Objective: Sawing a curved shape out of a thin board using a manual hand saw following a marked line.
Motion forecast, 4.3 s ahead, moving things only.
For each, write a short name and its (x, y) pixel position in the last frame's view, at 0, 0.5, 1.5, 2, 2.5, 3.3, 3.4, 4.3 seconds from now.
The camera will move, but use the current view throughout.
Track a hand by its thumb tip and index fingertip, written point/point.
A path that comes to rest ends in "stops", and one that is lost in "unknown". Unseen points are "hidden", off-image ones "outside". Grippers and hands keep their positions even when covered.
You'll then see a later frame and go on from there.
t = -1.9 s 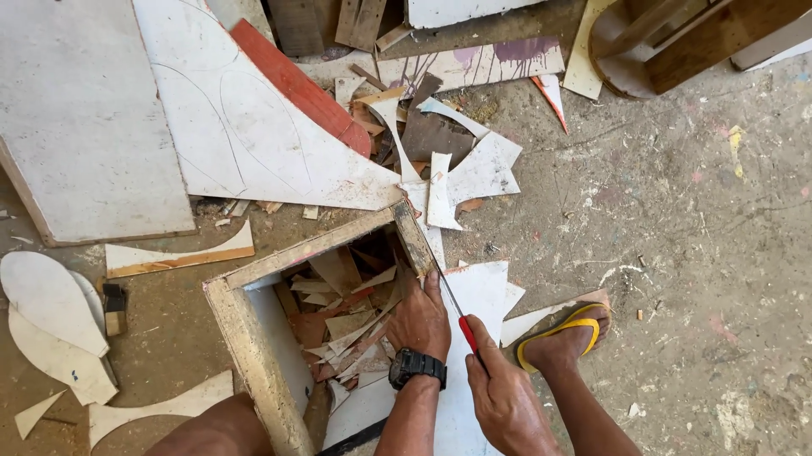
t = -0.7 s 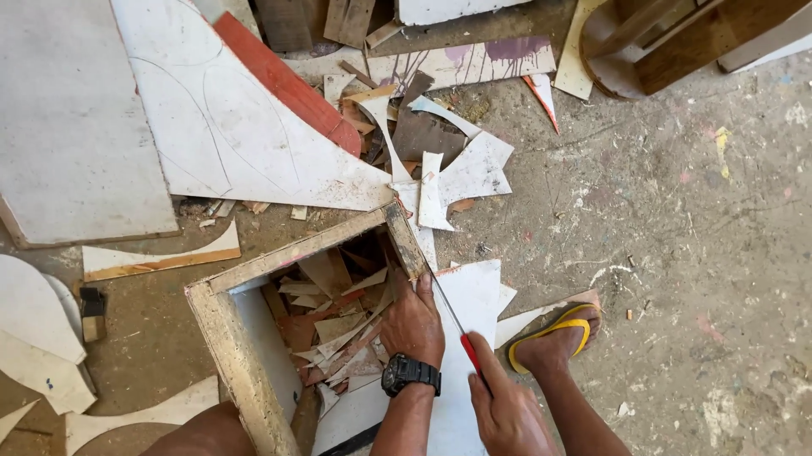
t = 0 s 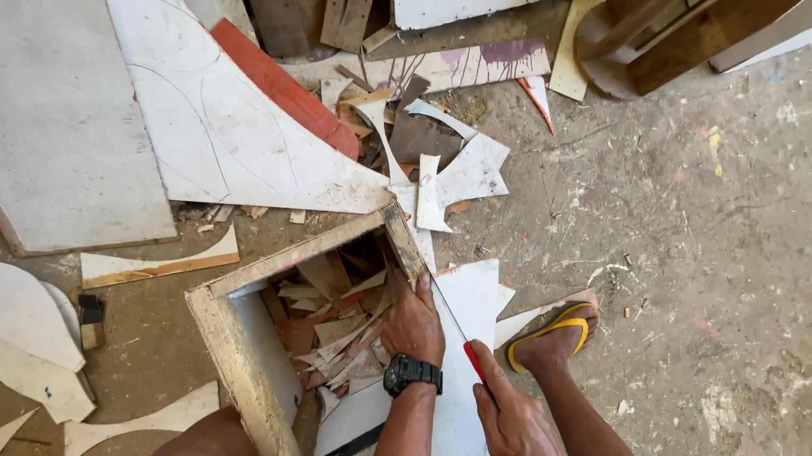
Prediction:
hand saw with red and black handle: (466, 341) (443, 294) (433, 269) (449, 241) (477, 347) (483, 359) (481, 359) (447, 300)
right hand: (479, 390)/(478, 341) (451, 336)/(451, 291) (443, 306)/(441, 268) (460, 284)/(463, 240) (491, 396)/(493, 346) (497, 408)/(499, 359) (497, 410)/(499, 361) (457, 341)/(454, 297)

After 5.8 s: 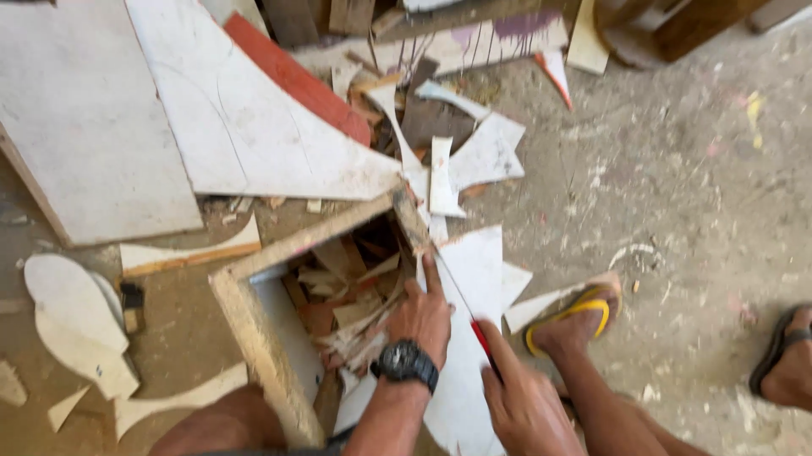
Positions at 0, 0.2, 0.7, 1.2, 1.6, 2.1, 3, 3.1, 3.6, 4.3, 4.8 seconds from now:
hand saw with red and black handle: (473, 319) (504, 354) (464, 290) (460, 286) (504, 352) (461, 286) (518, 368) (498, 338) (464, 285) (467, 288) (519, 370)
left hand: (446, 305)/(424, 253) (446, 319)/(429, 248) (448, 315)/(430, 251) (451, 316)/(430, 252) (439, 317)/(430, 247) (445, 316)/(430, 248) (449, 313)/(432, 248) (449, 316)/(436, 249) (458, 330)/(432, 248) stops
right hand: (487, 371)/(484, 318) (523, 407)/(523, 356) (478, 337)/(473, 290) (472, 328)/(466, 282) (528, 398)/(516, 346) (476, 329)/(467, 287) (542, 418)/(533, 372) (518, 384)/(507, 336) (481, 336)/(477, 287) (480, 333)/(478, 289) (548, 423)/(534, 377)

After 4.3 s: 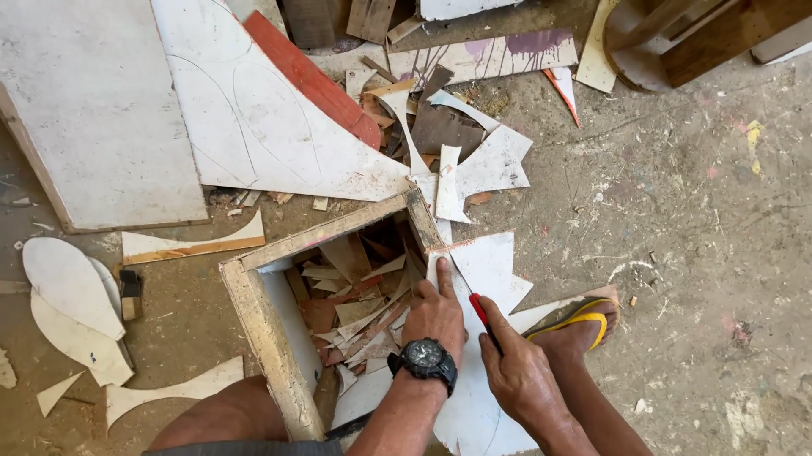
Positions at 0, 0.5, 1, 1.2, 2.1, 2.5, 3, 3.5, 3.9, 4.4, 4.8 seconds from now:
hand saw with red and black handle: (472, 293) (520, 377) (474, 297) (477, 299) (504, 344) (494, 330) (478, 302) (500, 334) (479, 297) (470, 286) (491, 318)
thin white board with a marked teardrop outline: (473, 346) (476, 345) (473, 347) (475, 348) (477, 345) (474, 342) (475, 345) (478, 342) (475, 338) (466, 324) (471, 325)
left hand: (463, 329)/(442, 260) (462, 332)/(439, 258) (462, 335)/(438, 260) (465, 337)/(441, 264) (464, 336)/(441, 260) (464, 333)/(440, 258) (463, 334)/(439, 258) (463, 333)/(441, 255) (466, 328)/(438, 254) (441, 302)/(436, 232) (463, 318)/(436, 238)
right hand: (483, 339)/(483, 294) (547, 431)/(535, 385) (490, 346)/(479, 297) (491, 348)/(485, 299) (522, 391)/(514, 346) (514, 386)/(501, 336) (494, 348)/(484, 301) (517, 378)/(504, 334) (496, 347)/(486, 298) (484, 333)/(480, 286) (509, 369)/(495, 317)

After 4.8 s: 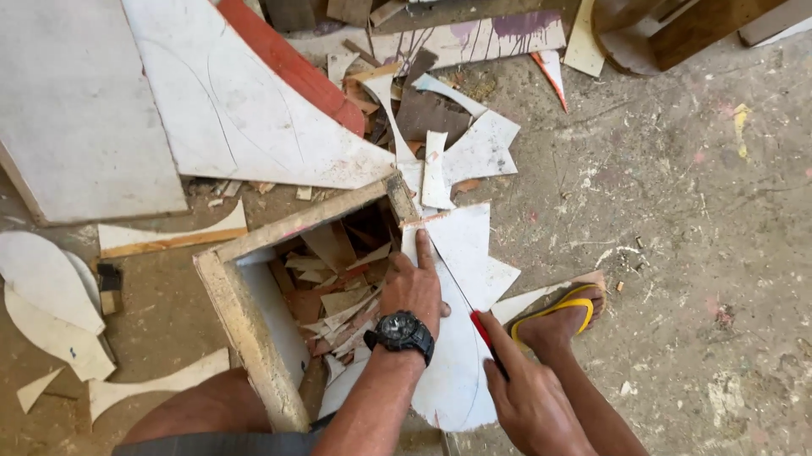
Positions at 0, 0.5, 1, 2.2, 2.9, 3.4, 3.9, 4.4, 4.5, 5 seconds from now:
hand saw with red and black handle: (473, 312) (462, 293) hidden (456, 285) (462, 301) stops
left hand: (448, 311)/(419, 231) (444, 312)/(418, 234) (444, 312)/(417, 231) (447, 315)/(420, 237) (443, 313)/(418, 234) (447, 314)/(419, 235) (426, 285)/(432, 240) (434, 320)/(437, 243) (436, 321)/(435, 241) (429, 295)/(421, 241)
right hand: (491, 363)/(477, 311) (480, 340)/(467, 294) unknown

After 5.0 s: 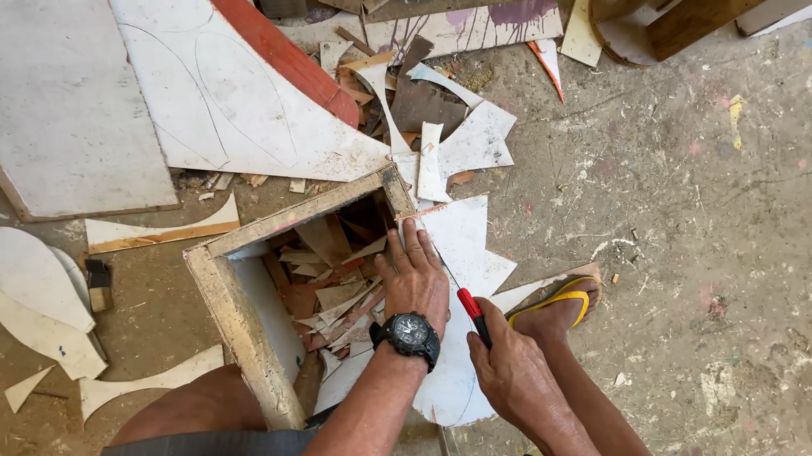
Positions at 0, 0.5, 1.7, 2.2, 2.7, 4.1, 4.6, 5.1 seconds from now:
hand saw with red and black handle: (461, 289) (462, 292) (515, 390) (459, 288) hidden (522, 382) (467, 301) (466, 303)
left hand: (428, 286)/(421, 232) (423, 268)/(421, 230) (428, 308)/(418, 233) (432, 311)/(415, 232) (435, 310)/(417, 230) (431, 293)/(421, 232) (428, 287)/(420, 232) (422, 266)/(419, 229)
right hand: (474, 337)/(477, 303) (476, 337)/(479, 301) (496, 386)/(496, 338) (471, 338)/(471, 306) unknown

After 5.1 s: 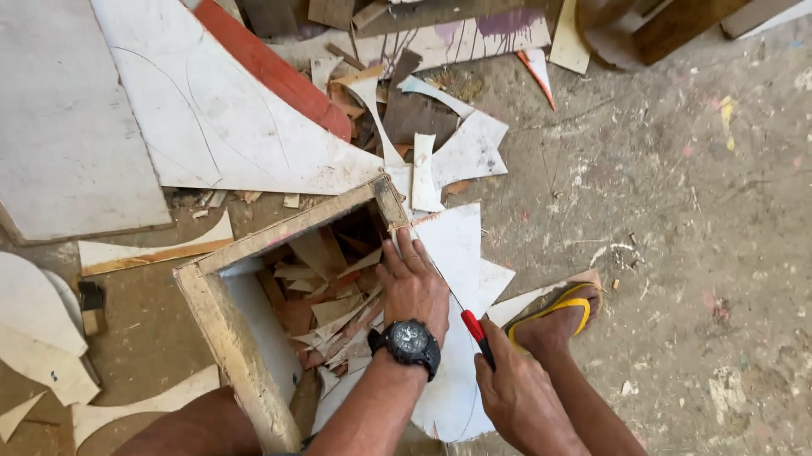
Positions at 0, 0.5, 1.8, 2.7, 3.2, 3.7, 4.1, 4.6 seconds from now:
hand saw with red and black handle: (464, 310) (501, 364) (472, 319) (470, 315) (466, 313) (533, 390) (470, 318) (491, 357)
left hand: (419, 275)/(415, 236) (414, 277)/(412, 237) (423, 291)/(415, 240) (418, 286)/(413, 234) (414, 273)/(408, 236) (418, 278)/(413, 236) (414, 275)/(411, 239) (409, 279)/(415, 239)
right hand: (478, 356)/(479, 317) (515, 409)/(510, 361) (487, 375)/(489, 325) (488, 361)/(488, 321) (481, 363)/(486, 323) (557, 439)/(550, 400) (484, 370)/(487, 333) (504, 408)/(503, 360)

